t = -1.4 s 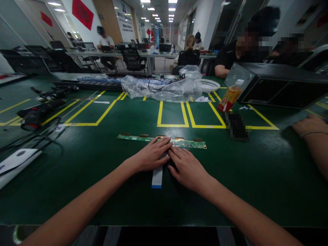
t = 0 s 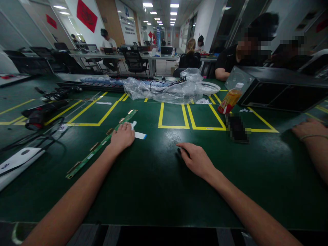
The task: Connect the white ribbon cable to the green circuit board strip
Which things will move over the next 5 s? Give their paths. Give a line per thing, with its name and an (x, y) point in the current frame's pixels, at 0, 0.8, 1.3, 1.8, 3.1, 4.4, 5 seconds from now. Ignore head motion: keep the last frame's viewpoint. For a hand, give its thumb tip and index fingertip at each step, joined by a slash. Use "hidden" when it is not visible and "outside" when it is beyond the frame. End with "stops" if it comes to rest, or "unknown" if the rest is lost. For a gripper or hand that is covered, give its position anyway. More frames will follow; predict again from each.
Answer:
green circuit board strip: (107, 139) (90, 141) (90, 141) (91, 140) (159, 142) stops
white ribbon cable: (135, 134) (134, 134) (162, 163) (162, 163) (160, 167) stops
left hand: (133, 130)/(130, 124) (135, 131)/(129, 124) (166, 156)/(170, 142) (119, 125)/(109, 123) (167, 158)/(173, 146) stops
right hand: (181, 150)/(175, 145) (180, 151)/(175, 147) (174, 161)/(169, 148) (175, 160)/(170, 150) (170, 163)/(168, 151) (172, 162)/(168, 150) (173, 162)/(169, 152)

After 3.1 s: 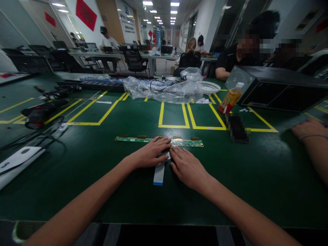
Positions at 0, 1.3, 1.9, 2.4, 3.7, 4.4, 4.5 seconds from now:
green circuit board strip: (159, 141) (159, 141) (158, 142) (157, 140) (90, 140) stops
left hand: (167, 157)/(173, 145) (166, 158)/(173, 145) (165, 158)/(173, 145) (166, 156)/(177, 148) (160, 144)/(162, 134) (118, 127)/(108, 127) (118, 127)/(109, 128)
right hand: (171, 162)/(168, 150) (173, 161)/(168, 149) (173, 162)/(169, 151) (182, 148)/(176, 143) (176, 159)/(171, 147) stops

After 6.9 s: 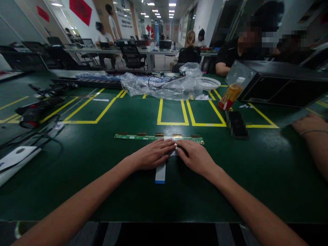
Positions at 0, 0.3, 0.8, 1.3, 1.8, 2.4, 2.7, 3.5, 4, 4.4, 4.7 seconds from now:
green circuit board strip: (159, 139) (117, 132) (88, 136) (87, 136) (89, 136) (130, 129) (157, 139) (157, 139) (157, 139) (157, 138) (142, 135)
white ribbon cable: (161, 165) (142, 133) (123, 127) (164, 158) (163, 160) (163, 160) (158, 165) (155, 164) (158, 163) (159, 164) (160, 152)
left hand: (169, 157)/(177, 147) (141, 130)/(140, 122) (123, 123)/(113, 120) (164, 147)/(166, 135) (118, 124)/(107, 121) (150, 135)/(150, 129) (168, 156)/(172, 143) (166, 156)/(172, 143) (165, 159)/(172, 142) (165, 157)/(172, 143) (159, 145)/(165, 136)
right hand: (178, 149)/(174, 144) (182, 145)/(179, 145) (181, 146)/(177, 145) (174, 158)/(169, 146) (175, 157)/(169, 145) (173, 159)/(168, 147) (172, 158)/(167, 149) (170, 162)/(168, 148) (171, 160)/(168, 147) (172, 158)/(167, 147) (179, 148)/(174, 144)

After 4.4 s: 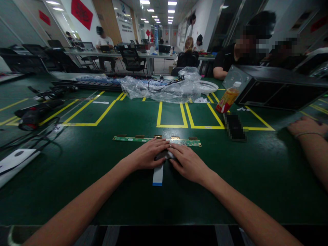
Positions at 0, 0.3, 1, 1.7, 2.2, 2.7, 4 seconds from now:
green circuit board strip: (157, 141) (143, 137) (91, 140) (91, 140) (91, 140) (91, 140) (159, 142)
white ribbon cable: (159, 166) (160, 154) (125, 130) (165, 158) (165, 158) (167, 162) (157, 168)
left hand: (164, 159)/(172, 146) (159, 147)/(165, 138) (125, 127)/(119, 121) (156, 137)/(153, 141) (110, 113)/(112, 121) (119, 128)/(109, 125) (165, 157)/(173, 146)
right hand: (172, 161)/(166, 149) (178, 150)/(173, 147) (182, 145)/(192, 156) (185, 143)/(191, 154) (171, 160)/(166, 145) (175, 156)/(170, 145) (170, 162)/(167, 150)

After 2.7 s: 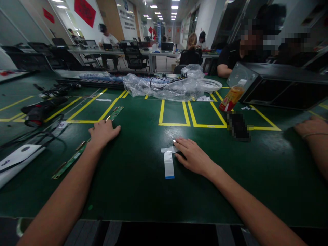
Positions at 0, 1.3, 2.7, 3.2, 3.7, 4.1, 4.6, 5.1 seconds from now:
green circuit board strip: (94, 137) (161, 140) (132, 135) (105, 135) (99, 135) stops
white ribbon cable: (169, 160) (158, 166) (156, 141) (132, 130) (126, 126) (128, 126) (169, 163) (169, 162)
left hand: (121, 125)/(112, 123) (167, 155)/(175, 144) (155, 137)/(155, 127) (128, 127)/(121, 121) (123, 123)/(117, 119) (125, 124)/(117, 119) (170, 157)/(175, 141) (125, 124)/(115, 121)
right hand: (177, 155)/(172, 143) (172, 161)/(169, 148) (181, 148)/(177, 146) (181, 148)/(177, 146) (181, 149)/(177, 147) (181, 149)/(177, 147) (174, 159)/(170, 143) (177, 156)/(173, 146)

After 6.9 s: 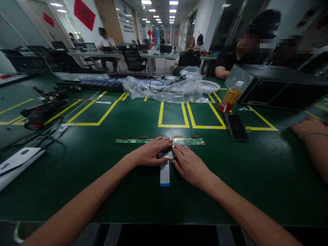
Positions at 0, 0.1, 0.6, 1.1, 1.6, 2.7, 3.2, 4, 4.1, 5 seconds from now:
green circuit board strip: (160, 141) (160, 141) (110, 136) (96, 138) (96, 138) (160, 140) (160, 141) (144, 136) (124, 134) (93, 139)
white ribbon cable: (165, 166) (165, 166) (137, 133) (133, 132) (168, 165) (164, 168) (161, 166) (162, 153) (149, 138) (150, 142)
left hand: (168, 159)/(175, 144) (169, 157)/(175, 143) (135, 129)/(133, 123) (134, 128)/(127, 123) (155, 138)/(153, 129) (173, 156)/(175, 143) (171, 157)/(174, 144) (162, 147)/(167, 138) (148, 136)/(148, 128) (151, 141)/(152, 130)
right hand: (174, 160)/(171, 149) (175, 157)/(171, 148) (181, 149)/(178, 149) (179, 150)/(177, 149) (175, 160)/(171, 148) (173, 163)/(169, 152) (171, 159)/(170, 150) (180, 150)/(176, 147) (180, 150)/(176, 148) (178, 153)/(174, 150)

